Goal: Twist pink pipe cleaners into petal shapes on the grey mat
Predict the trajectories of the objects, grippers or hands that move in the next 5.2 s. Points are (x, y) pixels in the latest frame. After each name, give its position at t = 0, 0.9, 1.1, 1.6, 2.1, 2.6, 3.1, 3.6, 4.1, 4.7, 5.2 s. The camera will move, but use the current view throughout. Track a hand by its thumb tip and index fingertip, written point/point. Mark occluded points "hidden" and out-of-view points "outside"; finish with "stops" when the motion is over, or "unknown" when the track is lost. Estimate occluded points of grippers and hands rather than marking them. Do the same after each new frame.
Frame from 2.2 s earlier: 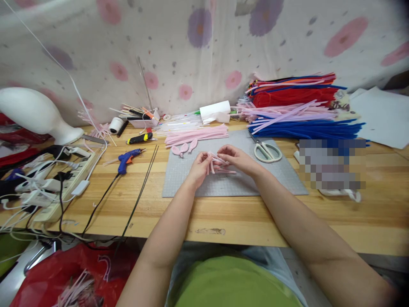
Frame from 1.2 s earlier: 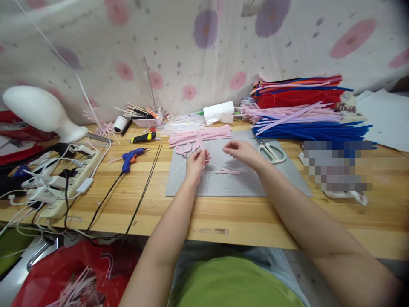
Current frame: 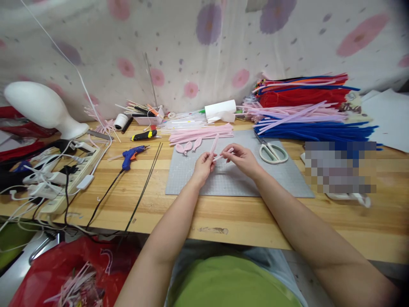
pink pipe cleaner petal: (212, 153) (220, 153) (218, 154) (217, 153) (214, 152) (212, 152) (213, 153) (223, 157) (224, 157) (225, 161) (212, 153)
short pink pipe cleaner piece: (223, 155) (233, 147) (224, 150) hidden hidden hidden hidden hidden hidden hidden hidden
left hand: (215, 153)/(217, 156) (223, 160)/(220, 154) (222, 159)/(220, 157) (222, 158)/(220, 156) (220, 154)/(216, 152) (215, 153)/(209, 150) (215, 153)/(207, 152) (228, 161)/(222, 157) (229, 160)/(226, 165) (228, 160)/(234, 163) (216, 151)/(217, 149)
right hand: (223, 154)/(223, 154) (229, 143)/(230, 143) (220, 151)/(219, 148) (224, 148)/(221, 144) (221, 155)/(215, 150) (216, 158)/(215, 153) (214, 161)/(218, 156) (223, 153)/(220, 152) (221, 150)/(219, 151) (222, 151)/(220, 153) (216, 155)/(219, 154)

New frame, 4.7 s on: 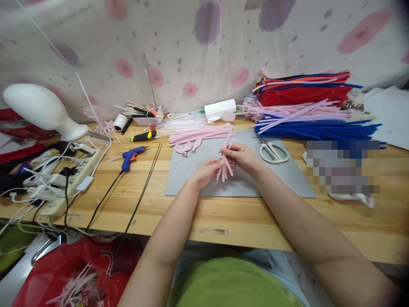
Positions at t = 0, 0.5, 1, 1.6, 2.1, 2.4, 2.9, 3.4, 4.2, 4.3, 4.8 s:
pink pipe cleaner petal: (225, 161) (211, 153) (212, 152) (224, 150) (223, 156) (222, 159) (224, 156) (212, 156) (208, 154) (210, 155) (214, 155)
left hand: (228, 161)/(234, 163) (216, 152)/(216, 149) (215, 151)/(216, 150) (224, 154)/(224, 158) (225, 154)/(223, 160) (224, 156)/(228, 160) (225, 156)/(227, 163) (212, 150)/(216, 150) (209, 149)/(212, 152) (211, 150)/(214, 152) (217, 152)/(222, 156)
right hand: (222, 151)/(219, 153) (216, 155)/(219, 155) (212, 163)/(215, 165) (221, 150)/(223, 154) (223, 148)/(226, 152) (221, 152)/(224, 156) (222, 146)/(224, 150) (216, 155)/(218, 152) (211, 162)/(215, 167) (216, 157)/(218, 161) (213, 148)/(217, 153)

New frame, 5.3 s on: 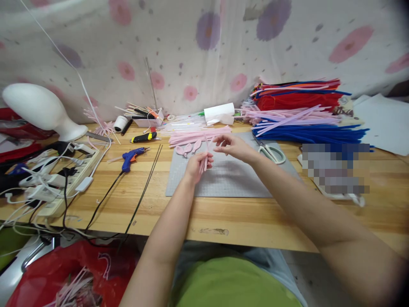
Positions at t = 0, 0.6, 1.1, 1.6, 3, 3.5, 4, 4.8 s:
pink pipe cleaner petal: (206, 159) (208, 162) (209, 152) (208, 163) (215, 159) (211, 151) (213, 158) (202, 157)
left hand: (207, 154)/(212, 156) (211, 154)/(214, 157) (209, 154)/(209, 157) (211, 155)/(213, 158) (217, 154)/(216, 156) (212, 152)/(213, 153) (214, 150)/(212, 153) (203, 148)/(202, 151)
right hand: (214, 150)/(212, 144) (211, 150)/(212, 154) (210, 148)/(211, 151) (221, 143)/(216, 140) (214, 150)/(218, 153) (212, 146)/(215, 151) (215, 149)/(217, 152) (204, 161)/(206, 164)

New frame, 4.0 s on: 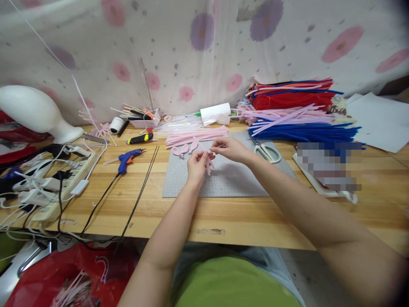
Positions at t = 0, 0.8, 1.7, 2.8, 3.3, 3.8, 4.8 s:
pink pipe cleaner petal: (209, 159) (199, 157) (214, 158) (207, 155) (207, 156) (207, 159) (210, 159)
left hand: (210, 151)/(208, 153) (198, 149)/(198, 152) (219, 156)/(218, 160) (214, 154)/(205, 150) (216, 157)/(208, 152) (200, 149)/(198, 147) (213, 157)/(214, 160)
right hand: (211, 149)/(213, 152) (201, 162)/(202, 164) (216, 151)/(217, 155) (211, 155)/(210, 157) (209, 155)/(211, 157) (209, 152)/(210, 154) (207, 149)/(210, 151)

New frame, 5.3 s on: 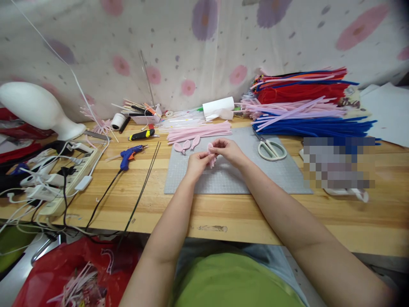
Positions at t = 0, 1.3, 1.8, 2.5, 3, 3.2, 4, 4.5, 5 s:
pink pipe cleaner petal: (212, 155) (214, 152) (213, 150) (214, 148) (212, 148) (211, 148) (209, 146) (208, 147) (215, 150)
right hand: (209, 150)/(212, 148) (212, 139)/(213, 147) (210, 147)/(215, 155) (211, 145)/(211, 149) (210, 147)/(212, 152) stops

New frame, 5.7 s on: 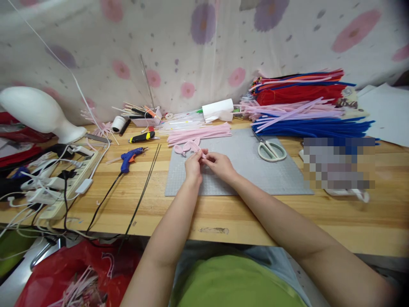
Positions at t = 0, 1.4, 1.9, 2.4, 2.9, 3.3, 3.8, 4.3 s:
pink pipe cleaner petal: (199, 152) (213, 150) (217, 153) (218, 154) (206, 149) (207, 150) (219, 155) (218, 153)
left hand: (202, 150)/(205, 151) (217, 154)/(218, 159) (222, 159)/(224, 162) (222, 158)/(226, 162) (211, 150)/(213, 152) (213, 151)/(214, 155) (223, 161)/(225, 165) (221, 160)/(220, 164)
right hand: (203, 160)/(203, 163) (214, 146)/(214, 150) (214, 150)/(211, 153) (213, 151)/(211, 153) (212, 154)/(215, 153) (214, 151)/(218, 153) (222, 161)/(218, 157) (217, 153)/(217, 152)

